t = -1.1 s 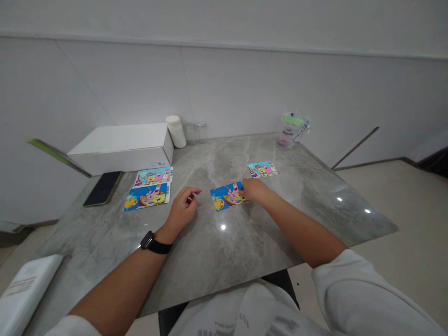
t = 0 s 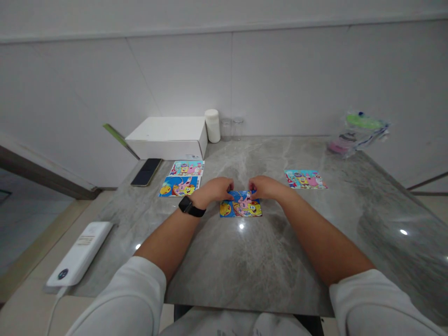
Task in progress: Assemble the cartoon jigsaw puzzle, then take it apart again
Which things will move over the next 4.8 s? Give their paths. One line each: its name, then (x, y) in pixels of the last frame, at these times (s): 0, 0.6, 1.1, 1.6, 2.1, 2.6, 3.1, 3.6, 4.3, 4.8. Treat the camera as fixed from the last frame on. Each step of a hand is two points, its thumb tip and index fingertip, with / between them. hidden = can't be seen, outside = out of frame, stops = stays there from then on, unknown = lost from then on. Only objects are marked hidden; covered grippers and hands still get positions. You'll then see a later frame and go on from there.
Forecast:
left hand: (231, 199)/(231, 192) (241, 198)/(241, 195) (248, 199)/(247, 199) (249, 196)/(245, 197) (245, 194)/(243, 194) (239, 195)/(243, 189) (238, 195)/(240, 186) (237, 194)/(240, 186) (240, 191)/(241, 184) (238, 185)/(240, 180)
right hand: (251, 200)/(251, 192) (252, 196)/(251, 195) (251, 197)/(252, 196) (252, 188)/(248, 187) (249, 198)/(251, 199) (244, 192)/(245, 193) (243, 195)/(245, 194) (245, 195)/(244, 194) (247, 201)/(250, 201) (247, 197)/(249, 199)

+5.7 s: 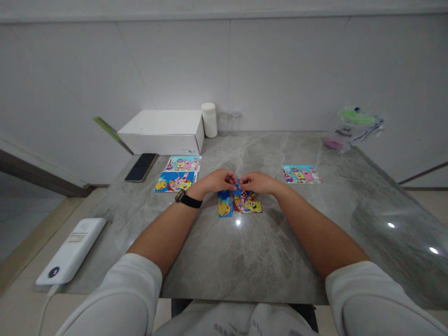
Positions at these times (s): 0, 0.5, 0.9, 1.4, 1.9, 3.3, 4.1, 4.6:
left hand: (235, 191)/(236, 185) (235, 184)/(234, 182) (236, 180)/(235, 178) (232, 179)/(231, 179) (231, 191)/(233, 187) (237, 178)/(236, 177) (244, 192)/(243, 189) (245, 188)/(243, 186)
right hand: (239, 190)/(241, 191) (239, 186)/(239, 186) (238, 181)/(239, 183) (243, 177)/(243, 179) (240, 184)/(239, 182) (240, 178)/(240, 177) (253, 191)/(250, 189) (250, 187)/(248, 185)

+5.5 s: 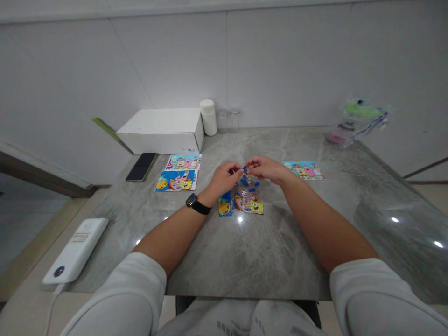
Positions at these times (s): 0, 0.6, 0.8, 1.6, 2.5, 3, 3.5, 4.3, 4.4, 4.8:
left hand: (242, 171)/(241, 174) (237, 179)/(234, 181) (234, 178)/(229, 178) (232, 176)/(235, 175) (233, 179)/(230, 179) (230, 178)/(232, 176) (221, 198)/(219, 190) (222, 189)/(224, 187) (223, 188)/(224, 186) (224, 185)/(225, 182)
right hand: (246, 175)/(245, 168) (250, 177)/(247, 177) (246, 179)/(244, 178) (241, 180)/(239, 178) (243, 175)/(242, 174) (242, 172)/(241, 173) (231, 195)/(228, 189) (232, 185)/(230, 181) (229, 186)/(228, 185) (231, 180)/(230, 182)

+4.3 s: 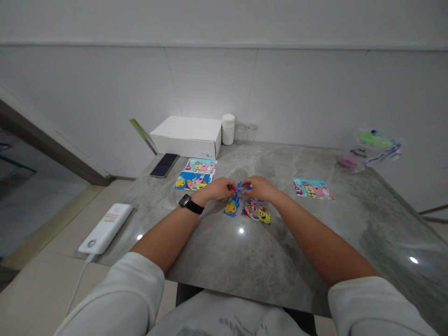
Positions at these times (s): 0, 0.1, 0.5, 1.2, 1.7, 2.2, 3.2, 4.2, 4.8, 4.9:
left hand: (233, 195)/(235, 194) (234, 194)/(236, 192) (236, 191)/(236, 190) (232, 203)/(233, 196) (231, 199)/(233, 196) (232, 192)/(233, 189) (234, 187)/(231, 183) (233, 186)/(234, 181) (232, 196)/(232, 192) (233, 204)/(233, 197)

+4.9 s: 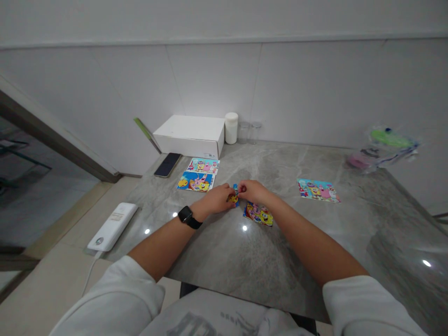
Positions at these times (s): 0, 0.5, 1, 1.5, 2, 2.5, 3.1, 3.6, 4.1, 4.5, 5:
left hand: (235, 204)/(235, 198) (233, 202)/(232, 201) (231, 195)/(233, 194) (232, 190)/(235, 189) (231, 191)/(237, 190) (229, 190)/(233, 185) (233, 196)/(235, 194) (250, 209)/(250, 208) (247, 205)/(248, 204) (243, 202)/(247, 201) (250, 201)/(249, 202)
right hand: (240, 195)/(239, 194) (242, 195)/(239, 193) (239, 198)/(238, 196) (236, 192)/(236, 195) (243, 190)/(243, 188) (242, 189)/(243, 189) (252, 209)/(250, 206) (261, 208)/(259, 203) (253, 210)/(254, 206) (256, 205)/(252, 203) (255, 197)/(251, 196)

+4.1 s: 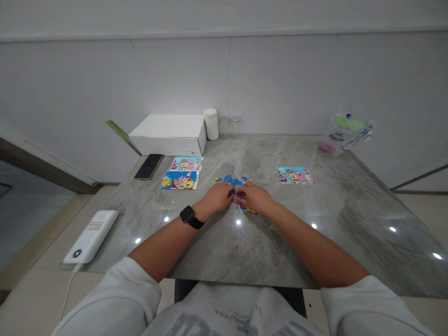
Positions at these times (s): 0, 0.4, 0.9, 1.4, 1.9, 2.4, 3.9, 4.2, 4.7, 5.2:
left hand: (232, 197)/(233, 195) (228, 194)/(232, 193) (235, 192)/(234, 194) (234, 188)/(234, 188) (231, 187)/(232, 186) (247, 212)/(246, 203) (235, 185)/(234, 186) (235, 184)/(234, 185) (236, 183)/(235, 187) (232, 187)/(229, 187)
right hand: (238, 201)/(239, 196) (241, 196)/(237, 194) (239, 188)/(236, 188) (238, 184)/(237, 184) (245, 184)/(244, 183) (252, 209)/(252, 201) (242, 185)/(242, 185) (237, 185)/(238, 187) (238, 186)/(240, 190) (246, 187)/(246, 187)

